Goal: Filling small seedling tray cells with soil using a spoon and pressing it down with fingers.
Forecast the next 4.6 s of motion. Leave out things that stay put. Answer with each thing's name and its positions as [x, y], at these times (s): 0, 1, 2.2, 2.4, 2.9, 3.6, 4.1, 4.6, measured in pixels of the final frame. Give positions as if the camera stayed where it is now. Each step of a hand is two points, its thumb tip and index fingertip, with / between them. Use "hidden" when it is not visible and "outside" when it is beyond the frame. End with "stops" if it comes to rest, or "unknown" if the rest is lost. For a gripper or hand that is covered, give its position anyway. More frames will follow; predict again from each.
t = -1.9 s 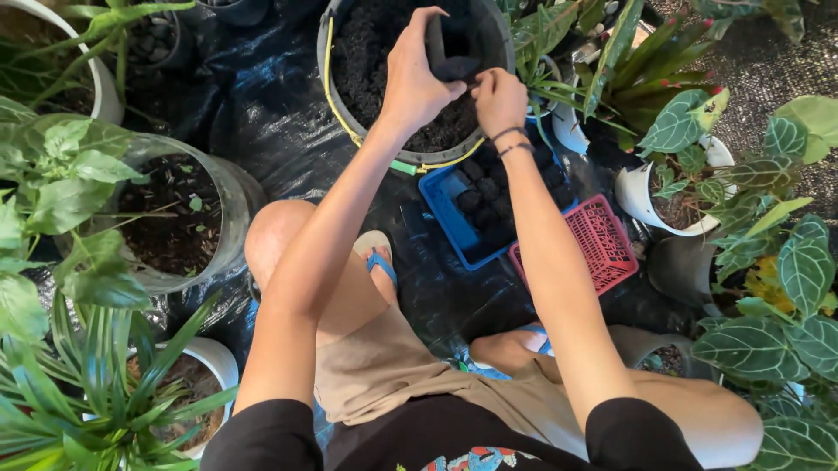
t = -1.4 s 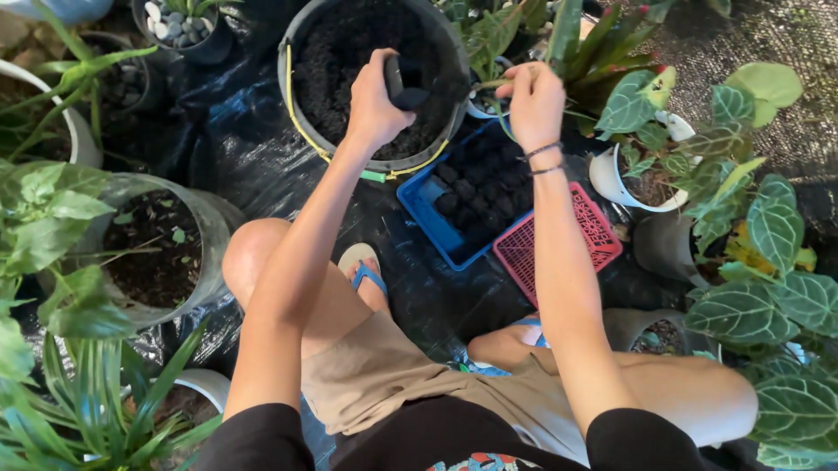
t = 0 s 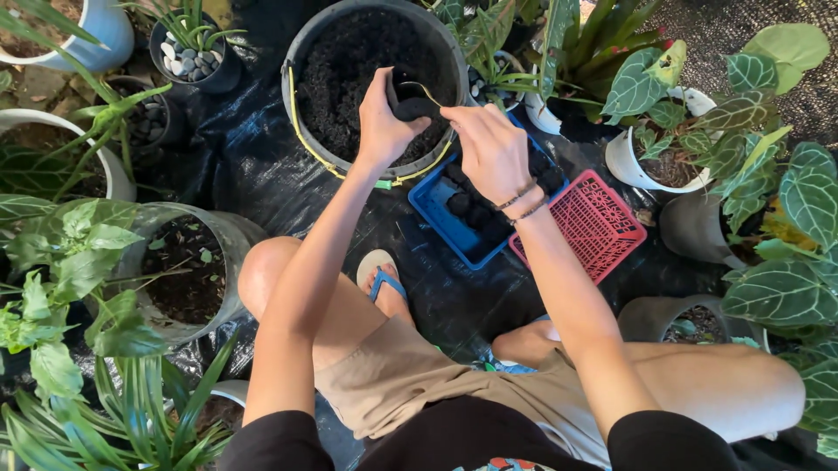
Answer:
small black seedling bag: [412, 98] [398, 89] [390, 69] [378, 69] [378, 83] [400, 107] [377, 83] [391, 87]
metal spoon: [427, 93] [466, 47] [417, 134] [406, 138] [443, 114] [440, 89] [396, 66] [419, 71]
left hand: [425, 122]/[400, 73] [416, 118]/[387, 71] [413, 100]/[395, 52] [413, 105]/[383, 38] [393, 116]/[366, 58] [402, 140]/[392, 90] [394, 109]/[358, 63] [403, 113]/[376, 65]
right hand: [459, 126]/[448, 109] [511, 73]/[500, 59] [431, 128]/[424, 130] [423, 128]/[414, 130] [473, 99]/[461, 106] [465, 71]/[452, 76] [429, 109]/[415, 89] [450, 98]/[440, 84]

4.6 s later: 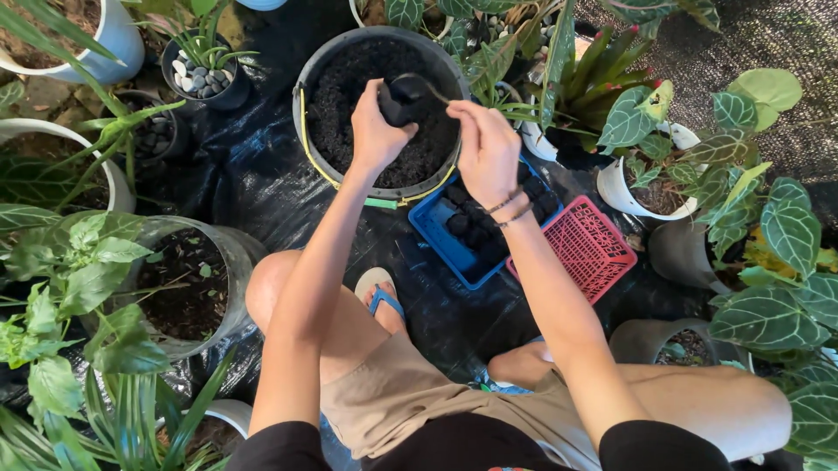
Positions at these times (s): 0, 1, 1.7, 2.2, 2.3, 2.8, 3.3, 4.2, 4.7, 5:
small black seedling bag: [401, 103] [420, 109] [422, 111] [426, 121] [428, 121] [432, 123] [433, 123] [437, 125] [438, 124] [415, 102]
metal spoon: [433, 92] [462, 82] [450, 108] [457, 110] [468, 105] [465, 112] [473, 113] [479, 122] [477, 119] [514, 82]
left hand: [410, 129]/[387, 82] [435, 140]/[417, 92] [438, 136]/[423, 93] [441, 150]/[429, 94] [442, 150]/[433, 96] [451, 153]/[439, 96] [448, 157]/[438, 101] [452, 151]/[448, 97] [449, 155]/[452, 94] [429, 137]/[421, 75]
right hand: [462, 118]/[453, 104] [496, 125]/[485, 108] [486, 135]/[469, 126] [491, 131]/[475, 125] [502, 130]/[486, 123] [492, 139]/[476, 130] [497, 139]/[482, 129] [503, 146]/[488, 137] [505, 139]/[491, 134] [547, 119]/[541, 104]

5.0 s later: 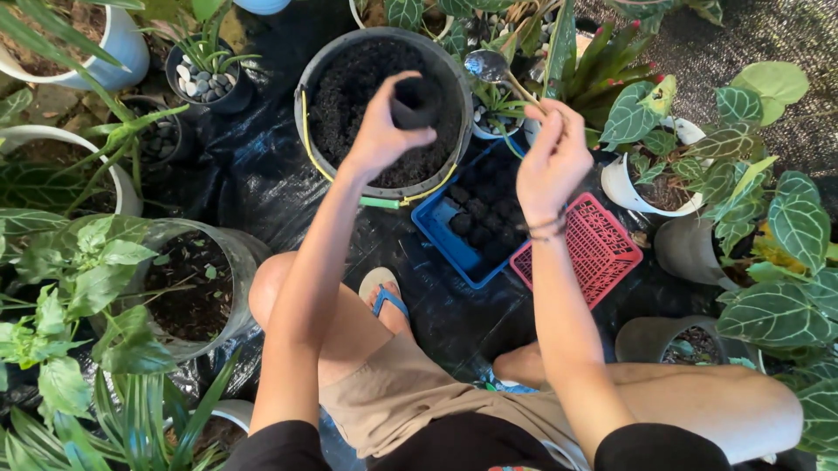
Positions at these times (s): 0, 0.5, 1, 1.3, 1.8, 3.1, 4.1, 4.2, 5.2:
small black seedling bag: [415, 103] [369, 86] [378, 89] [385, 103] [404, 114] [421, 110] [435, 125] stops
metal spoon: [512, 81] [420, 146] [416, 154] [442, 140] [493, 93] [472, 99] [489, 108] [486, 114] [488, 125]
left hand: [429, 137]/[420, 76] [390, 110]/[361, 65] [392, 118]/[369, 60] [398, 131]/[385, 84] [406, 145]/[400, 94] [438, 141]/[432, 84] [440, 155]/[449, 93] [442, 160]/[454, 98] [450, 160]/[450, 106]
right hand: [546, 116]/[540, 102] [433, 150]/[431, 144] [437, 146]/[426, 149] [467, 132]/[456, 137] [525, 83]/[510, 86] [522, 115]/[501, 111] [544, 105]/[522, 110] [535, 107]/[514, 113] [536, 112]/[516, 120]

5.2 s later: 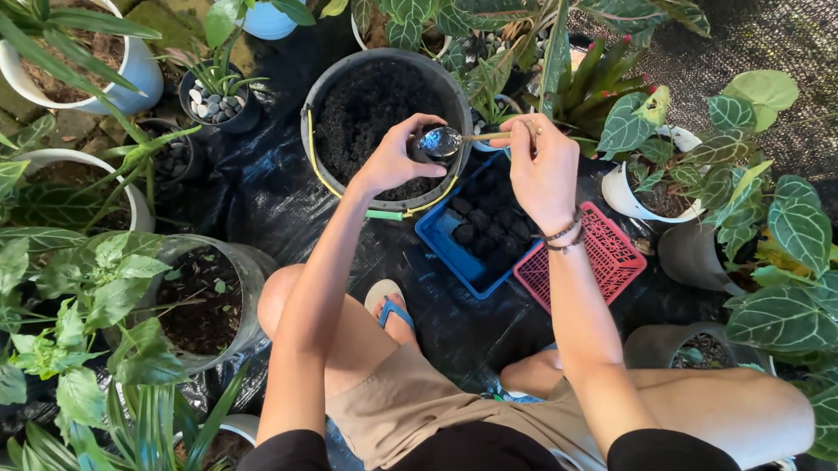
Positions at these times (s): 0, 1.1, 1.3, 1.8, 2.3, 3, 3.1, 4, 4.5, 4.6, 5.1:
small black seedling bag: [429, 145] [432, 140] [431, 137] [412, 115] [410, 126] [443, 132] [452, 127] [449, 125] [456, 127] [457, 127] [447, 138]
metal spoon: [474, 137] [492, 120] [493, 117] [449, 147] [429, 181] [431, 190] stops
left hand: [444, 173]/[443, 122] [445, 170]/[441, 121] [442, 166]/[440, 121] [428, 145]/[419, 106] [434, 168]/[427, 110] [429, 153]/[441, 94] [421, 121]/[442, 94] [423, 116]/[431, 102] [387, 127]/[388, 130] [386, 136]/[375, 144] [416, 169]/[424, 111]
right hand: [520, 124]/[502, 133] [543, 116]/[522, 122] [548, 116]/[528, 120] [462, 164]/[452, 154] [419, 215]/[428, 189] [425, 166]/[455, 116] [430, 161]/[463, 116] [433, 146]/[460, 105] [436, 144]/[462, 114] [437, 144]/[463, 115] [431, 154]/[459, 121]

